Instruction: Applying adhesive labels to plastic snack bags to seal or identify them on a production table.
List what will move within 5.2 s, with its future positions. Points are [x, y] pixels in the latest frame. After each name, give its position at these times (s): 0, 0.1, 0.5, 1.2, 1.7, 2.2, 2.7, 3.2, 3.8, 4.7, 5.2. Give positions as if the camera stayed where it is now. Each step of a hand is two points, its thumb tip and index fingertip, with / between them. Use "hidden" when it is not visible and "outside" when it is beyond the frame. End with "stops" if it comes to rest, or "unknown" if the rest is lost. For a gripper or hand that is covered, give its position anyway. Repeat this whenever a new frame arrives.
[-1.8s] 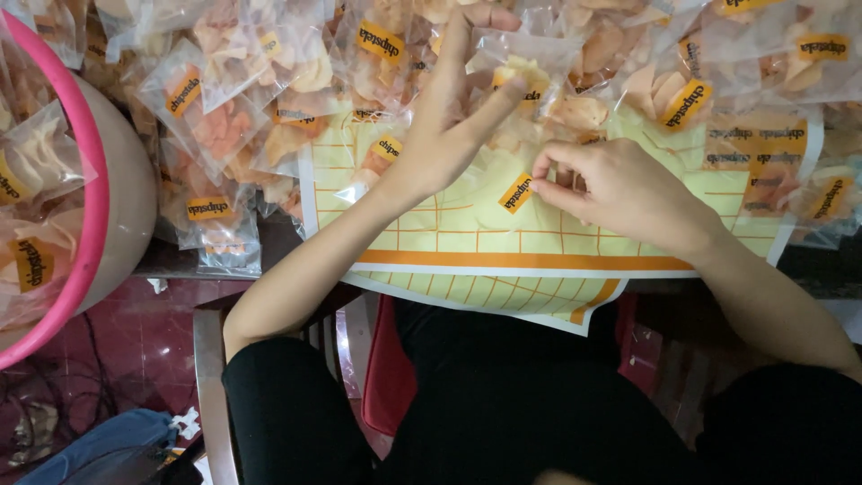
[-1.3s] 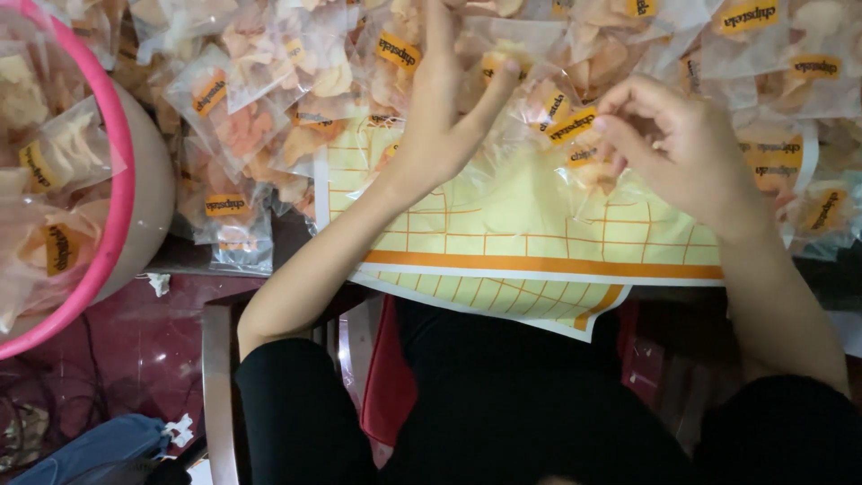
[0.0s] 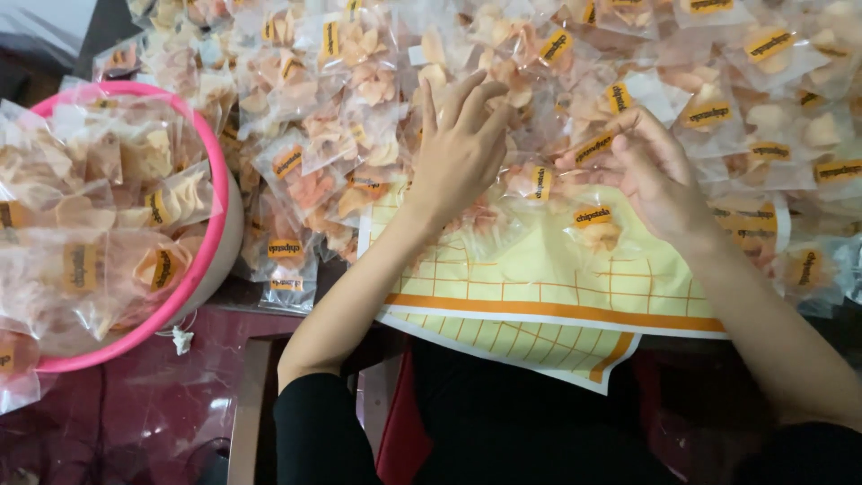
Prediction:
orange chipstela sticker label: [594, 147] [611, 134] [705, 84] [717, 81] [671, 103] outside outside [561, 25] [637, 80] outside outside
clear bag of pale chips: hidden hidden hidden hidden hidden hidden hidden outside [551, 49] [463, 40] hidden
left hand: [495, 133]/[506, 121] [503, 129]/[512, 118] [537, 107]/[540, 101] [548, 109]/[542, 94] [575, 63]/[585, 44] outside outside outside outside [467, 47]/[458, 1] outside
right hand: [612, 142]/[605, 147] [624, 136]/[619, 136] [710, 95]/[714, 97] [717, 99]/[724, 102] [679, 113]/[687, 113] [707, 30]/[735, 19] outside outside [642, 86]/[636, 74] outside outside

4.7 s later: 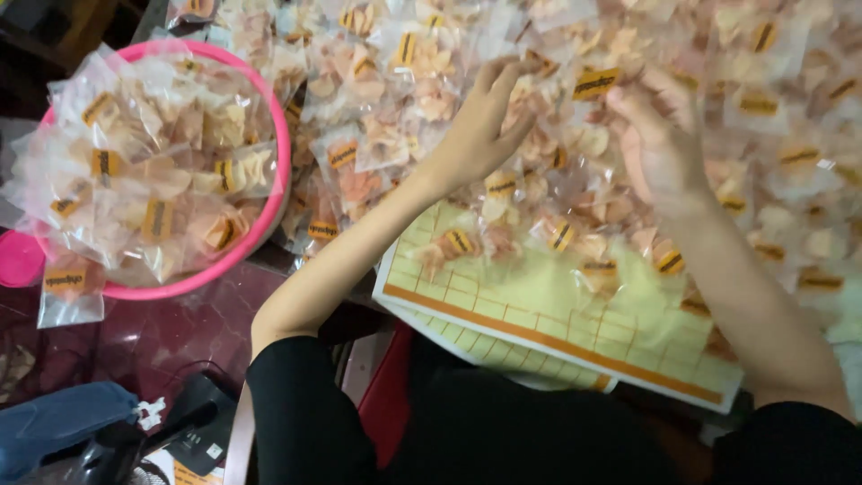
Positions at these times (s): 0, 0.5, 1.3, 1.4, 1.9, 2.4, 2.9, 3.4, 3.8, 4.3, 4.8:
orange chipstela sticker label: [595, 84] outside outside outside outside outside outside outside outside outside outside
left hand: [535, 110]/[538, 68] [614, 41]/outside outside [484, 2]/outside [319, 73]/[297, 46] [359, 117]/[333, 86] [297, 71]/[281, 39] [310, 70]/[294, 26] outside outside outside
right hand: [609, 95]/[606, 89] outside outside outside outside outside outside outside outside outside outside

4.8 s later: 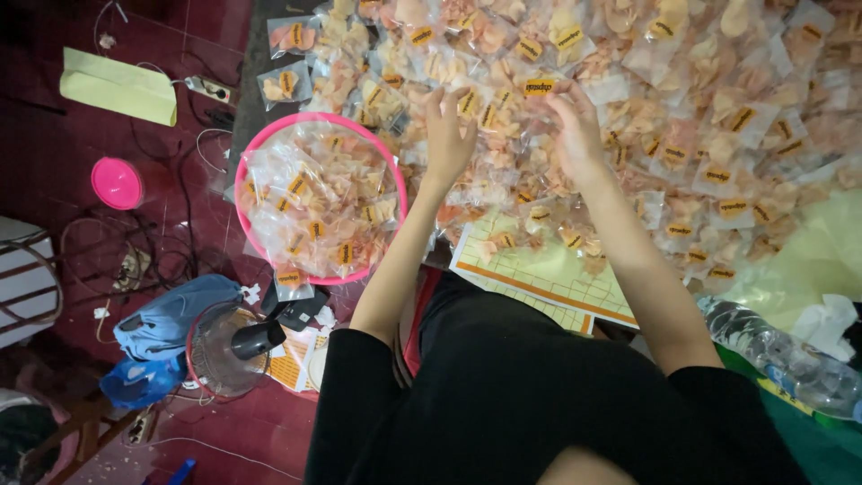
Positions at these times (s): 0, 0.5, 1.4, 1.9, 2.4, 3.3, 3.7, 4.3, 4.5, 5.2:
orange chipstela sticker label: [539, 88] [550, 64] outside [590, 26] [639, 76] [569, 329] [523, 418] [514, 427] [516, 439] [527, 441]
clear bag of peach-colored chips: hidden hidden outside [537, 33] [552, 94] [561, 295] [527, 393] [517, 412] [526, 421] [535, 419]
left hand: [472, 120]/[467, 89] [500, 54]/[513, 41] outside [526, 32]/[543, 42] [551, 118]/[569, 111] [565, 310]/[567, 296] [527, 404]/[535, 380] [513, 415]/[518, 412] [521, 424]/[525, 421] [529, 424]/[537, 419]
right hand: [546, 95]/[552, 96] [559, 71]/[561, 74] outside [597, 24]/[591, 23] [644, 85]/[648, 81] [567, 335]/[580, 324] [528, 414]/[532, 413] [516, 426]/[516, 424] [516, 438]/[517, 433] [529, 440]/[531, 436]

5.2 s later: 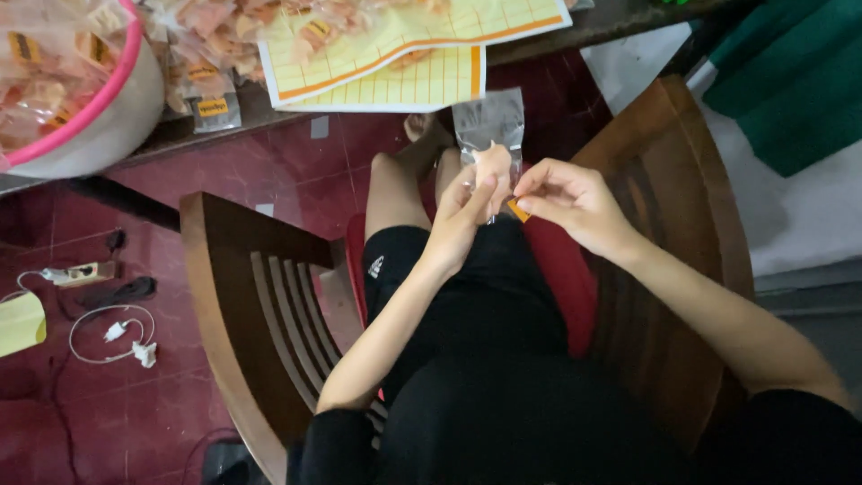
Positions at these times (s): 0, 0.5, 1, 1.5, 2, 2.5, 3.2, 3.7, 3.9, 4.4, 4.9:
clear bag of peach-colored chips: [492, 156] [509, 176] [509, 183] [509, 182] [504, 178] [505, 180] [513, 182] stops
left hand: [492, 172]/[502, 165] [515, 197]/[520, 189] [518, 211]/[518, 178] [517, 213]/[513, 168] [514, 205]/[511, 168] [536, 219]/[518, 172] [544, 229]/[530, 179] [544, 228]/[537, 183] [534, 220]/[539, 187] [519, 208]/[538, 193] [518, 206]/[536, 192]
right hand: [516, 198]/[513, 187] [522, 198]/[515, 179] [525, 206]/[519, 204] [523, 205]/[514, 189] [525, 207]/[522, 202] [531, 199]/[528, 186] [523, 210]/[530, 189] [527, 210]/[544, 198] stops

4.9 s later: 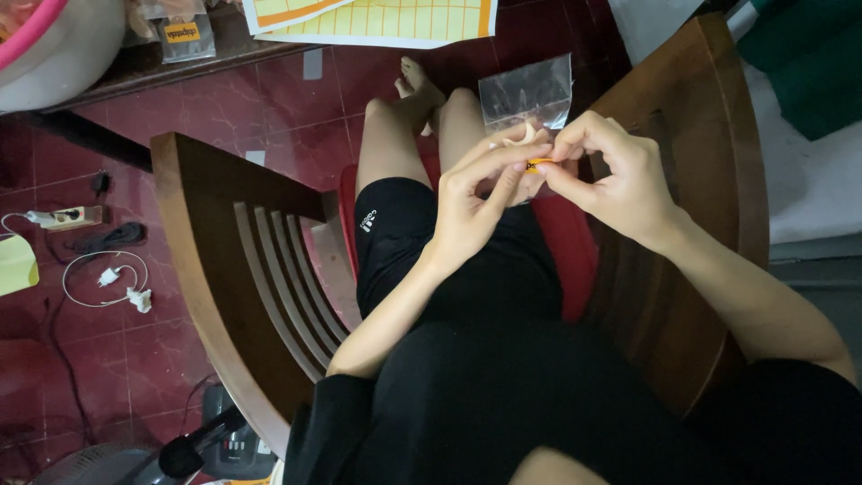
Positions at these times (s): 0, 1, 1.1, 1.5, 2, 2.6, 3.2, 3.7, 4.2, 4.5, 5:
orange chipstela sticker label: [539, 163] [535, 161] [535, 161] [527, 158] [528, 165] [523, 168] [532, 166] [536, 169] [527, 173] [522, 174] [528, 169]
left hand: [528, 161]/[550, 144] [522, 165]/[540, 152] [520, 163]/[540, 152] [507, 156]/[535, 144] [516, 161]/[537, 149] [529, 169]/[540, 157] [533, 166]/[542, 157] [539, 168]/[550, 159] [536, 177]/[542, 155] [541, 173]/[546, 158] [513, 167]/[534, 156]
right hand: [540, 162]/[554, 156] [529, 166]/[559, 111] [531, 165]/[558, 111] [543, 151]/[561, 109] [536, 159]/[557, 113] [538, 161]/[553, 114] [533, 176]/[551, 116] [535, 170]/[552, 111] [542, 163]/[550, 116] [535, 168]/[546, 120] [540, 167]/[548, 128]

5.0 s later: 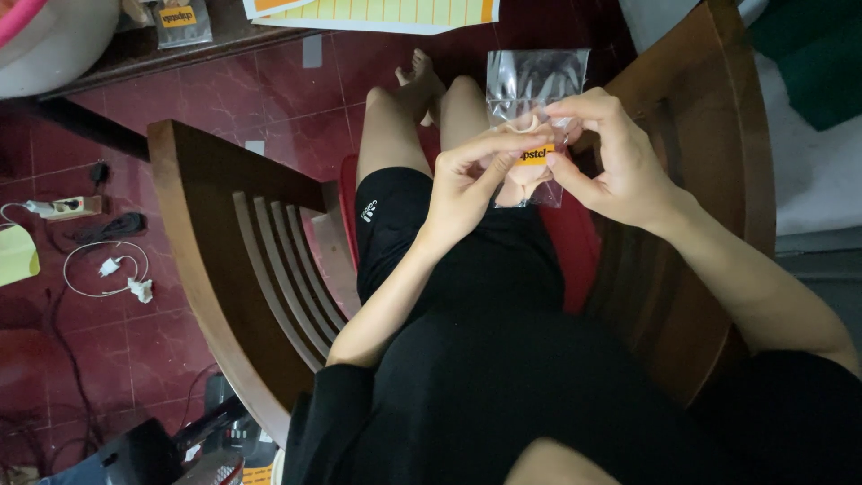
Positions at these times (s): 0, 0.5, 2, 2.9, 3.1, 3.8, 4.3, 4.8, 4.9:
left hand: [518, 152]/[539, 141] [514, 151]/[543, 140] [527, 159]/[532, 156] [528, 162]/[549, 154] [526, 159]/[551, 153] [533, 170]/[551, 154] [527, 166]/[553, 148] [534, 169]/[546, 152] [533, 168]/[545, 151]
right hand: [545, 153]/[554, 111] [535, 163]/[554, 113] [531, 167]/[545, 123] [545, 154]/[551, 114] stops

